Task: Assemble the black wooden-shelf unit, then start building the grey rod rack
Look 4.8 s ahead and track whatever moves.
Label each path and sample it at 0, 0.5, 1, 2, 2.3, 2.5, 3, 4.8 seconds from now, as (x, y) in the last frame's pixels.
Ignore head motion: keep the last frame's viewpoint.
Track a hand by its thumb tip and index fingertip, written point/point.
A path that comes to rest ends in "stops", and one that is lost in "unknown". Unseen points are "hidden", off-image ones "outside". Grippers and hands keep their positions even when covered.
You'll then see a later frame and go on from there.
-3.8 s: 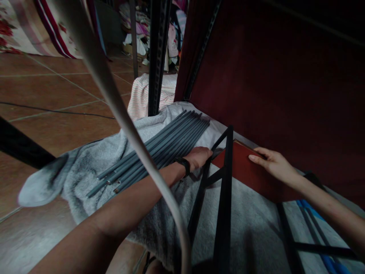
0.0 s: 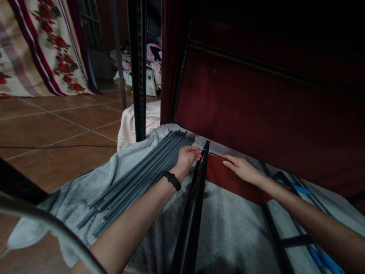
black metal shelf unit with wooden boards: (234, 225) (234, 222) (234, 220) (232, 221) (233, 222) (232, 222) (234, 225) (235, 246)
left hand: (199, 152)/(200, 150) (197, 152)/(199, 151) (198, 151)/(202, 150) (200, 151)/(204, 153) (202, 152)/(206, 152) (203, 151)/(207, 152) (205, 152)/(208, 146) (210, 151)/(208, 153)
right hand: (223, 162)/(218, 161) (223, 162)/(219, 161) (223, 162)/(219, 161) (212, 157)/(205, 153) (212, 158)/(207, 155) (212, 158)/(210, 154) (215, 158)/(208, 148) (291, 186)/(292, 186)

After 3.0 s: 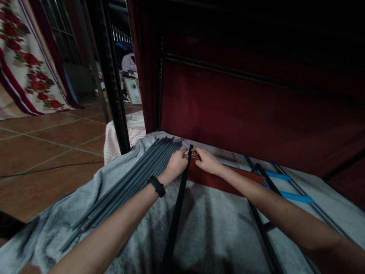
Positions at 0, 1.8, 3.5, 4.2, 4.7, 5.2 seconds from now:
black metal shelf unit with wooden boards: (218, 221) (221, 241) (225, 235) (223, 236) (225, 235) (228, 238)
left hand: (188, 157)/(190, 151) (193, 155)/(192, 157) (196, 155)/(194, 158) (195, 156)/(193, 157) (195, 157)/(194, 158) (197, 158)/(195, 159)
right hand: (197, 161)/(190, 153) (267, 177)/(267, 176) (272, 176)/(274, 181) (271, 176)/(273, 180) (269, 174)/(272, 180) (268, 173)/(272, 180)

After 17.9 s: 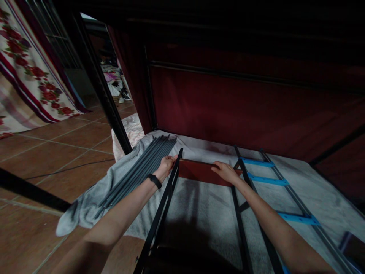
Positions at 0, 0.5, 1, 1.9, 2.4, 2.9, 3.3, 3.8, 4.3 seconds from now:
black metal shelf unit with wooden boards: (202, 219) (201, 218) (202, 219) (204, 214) (204, 215) (225, 170) (231, 179) (227, 194) (228, 206)
left hand: (180, 155)/(177, 162) (178, 158)/(176, 160) (179, 158)/(177, 160) (181, 158)/(182, 161) (181, 156)/(184, 157) (181, 100)/(189, 108) (167, 128)/(178, 132) (154, 170)/(172, 163) (130, 194)/(162, 178)
right hand: (213, 168)/(212, 167) (213, 168)/(212, 167) (213, 168)/(212, 167) (243, 167)/(241, 171) (248, 168)/(248, 167) (321, 122)/(308, 122) (364, 163)/(330, 160) outside/(334, 206) outside/(344, 220)

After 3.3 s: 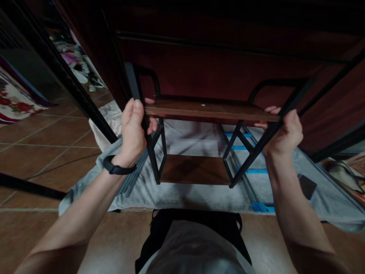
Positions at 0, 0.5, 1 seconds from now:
black metal shelf unit with wooden boards: (202, 139) (199, 149) (199, 156)
left hand: (139, 100)/(152, 104) (133, 137)/(151, 132) (114, 156)/(144, 145)
right hand: (292, 110)/(274, 113) (298, 145)/(273, 146) (297, 160)/(277, 152)

